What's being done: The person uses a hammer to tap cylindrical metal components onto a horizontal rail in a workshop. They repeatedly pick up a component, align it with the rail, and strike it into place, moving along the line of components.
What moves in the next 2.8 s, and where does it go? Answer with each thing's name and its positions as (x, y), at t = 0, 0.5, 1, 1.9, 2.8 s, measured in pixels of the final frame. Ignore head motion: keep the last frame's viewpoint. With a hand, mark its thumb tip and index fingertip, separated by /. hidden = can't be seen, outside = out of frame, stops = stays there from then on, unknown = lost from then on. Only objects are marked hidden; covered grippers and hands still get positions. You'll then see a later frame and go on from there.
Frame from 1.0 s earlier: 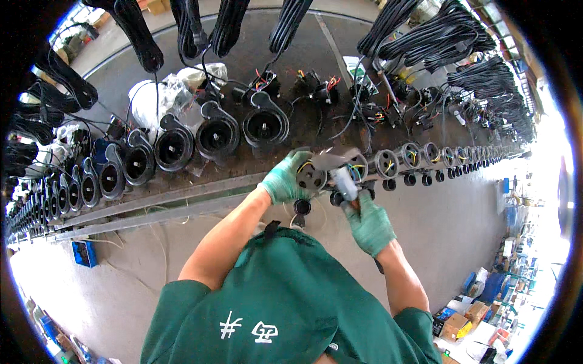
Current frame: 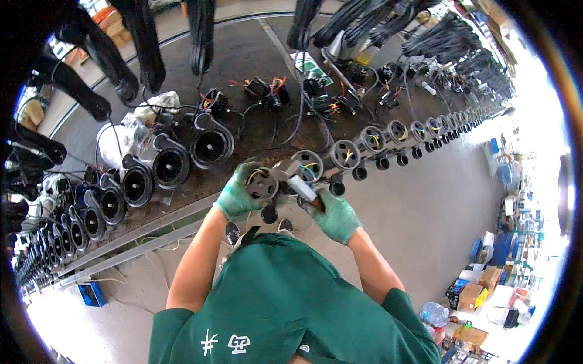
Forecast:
claw hammer: (310, 196) (407, 150) (406, 163) stops
metal cylindrical pump body with black base: (261, 186) (258, 187) (258, 182) (251, 181) (258, 137)
left hand: (269, 203)/(260, 166) (266, 206)/(250, 159) (271, 193)/(251, 167) (246, 176)/(253, 178) (264, 147)/(257, 140)
right hand: (312, 205)/(322, 198) (403, 158)/(409, 154) (299, 217)/(285, 207) (260, 205)/(243, 183) (275, 149)/(272, 126)

